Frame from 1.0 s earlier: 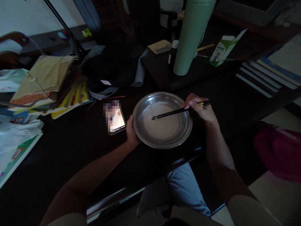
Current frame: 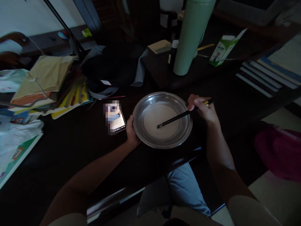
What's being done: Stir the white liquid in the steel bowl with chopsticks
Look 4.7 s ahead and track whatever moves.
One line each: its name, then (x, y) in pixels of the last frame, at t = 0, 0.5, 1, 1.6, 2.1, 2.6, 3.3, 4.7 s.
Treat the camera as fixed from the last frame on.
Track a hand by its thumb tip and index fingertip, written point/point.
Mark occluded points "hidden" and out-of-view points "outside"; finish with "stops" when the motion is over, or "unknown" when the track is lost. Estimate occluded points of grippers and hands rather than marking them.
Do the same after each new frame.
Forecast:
pair of black chopsticks: (185, 114) (187, 109) (180, 109) (179, 112) (181, 116) (189, 109) (188, 109) (180, 114)
right hand: (193, 100)/(189, 111) (195, 96)/(191, 107) (186, 102)/(183, 109) (185, 105)/(182, 111) (188, 105)/(185, 113) (197, 96)/(191, 108) (196, 96)/(191, 107) (186, 106)/(183, 113)

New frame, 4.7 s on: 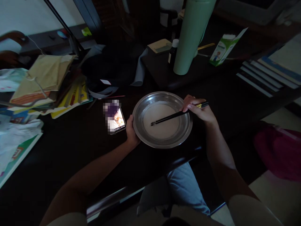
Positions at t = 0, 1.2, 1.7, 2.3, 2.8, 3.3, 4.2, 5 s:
pair of black chopsticks: (180, 114) (181, 110) (180, 113) (180, 112) (186, 113) (188, 110) (184, 108) (188, 113)
right hand: (186, 105)/(183, 112) (188, 102)/(185, 109) (186, 104)/(184, 112) (187, 105)/(184, 112) (193, 99)/(189, 110) (194, 97)/(190, 108) (192, 98)/(188, 107) (194, 100)/(189, 110)

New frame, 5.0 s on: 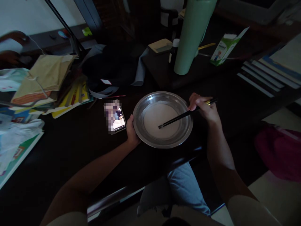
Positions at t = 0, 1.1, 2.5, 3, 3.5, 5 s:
pair of black chopsticks: (188, 113) (190, 112) (182, 109) (184, 114) (182, 114) (190, 108)
right hand: (195, 100)/(190, 110) (197, 98)/(192, 110) (190, 101)/(186, 109) (190, 102)/(186, 111) (189, 104)/(185, 112) (200, 94)/(194, 107)

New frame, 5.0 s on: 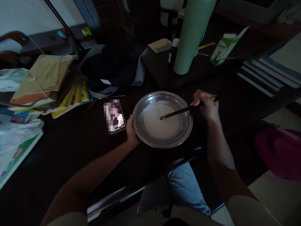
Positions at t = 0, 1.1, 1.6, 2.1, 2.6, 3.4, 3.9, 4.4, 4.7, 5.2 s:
pair of black chopsticks: (190, 108) (188, 107) (183, 108) (181, 112) (181, 115) (187, 107) (184, 108) (182, 111) (187, 112) (189, 112)
right hand: (200, 94)/(193, 106) (198, 95)/(192, 106) (191, 98)/(187, 107) (187, 104)/(184, 111) (189, 104)/(185, 113) (196, 95)/(189, 105) (192, 98)/(188, 107) (189, 101)/(185, 109) (195, 98)/(190, 109) (196, 98)/(191, 109)

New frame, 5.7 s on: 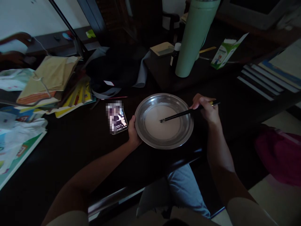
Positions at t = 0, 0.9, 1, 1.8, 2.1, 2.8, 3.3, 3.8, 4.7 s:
pair of black chopsticks: (190, 111) (183, 111) (188, 110) (182, 116) (189, 110) (190, 116) (192, 113) (190, 111) (183, 112)
right hand: (199, 99)/(193, 110) (191, 103)/(186, 111) (196, 100)/(190, 109) (189, 107)/(186, 114) (198, 98)/(192, 109) (197, 101)/(192, 113) (200, 99)/(193, 111) (198, 99)/(192, 110) (190, 102)/(186, 110)

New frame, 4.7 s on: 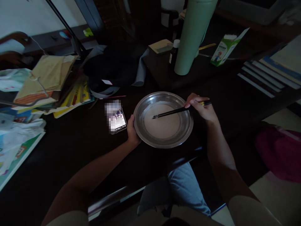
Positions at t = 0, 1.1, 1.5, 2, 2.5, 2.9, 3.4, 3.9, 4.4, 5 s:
pair of black chopsticks: (182, 110) (182, 110) (183, 114) (184, 114) (185, 114) (189, 109) stops
right hand: (190, 100)/(186, 108) (189, 100)/(185, 108) (190, 102)/(186, 111) (191, 101)/(188, 111) (192, 100)/(188, 111) (197, 96)/(192, 107) (197, 96)/(192, 107) (197, 96)/(191, 107) (197, 96)/(191, 107) (200, 94)/(193, 106)

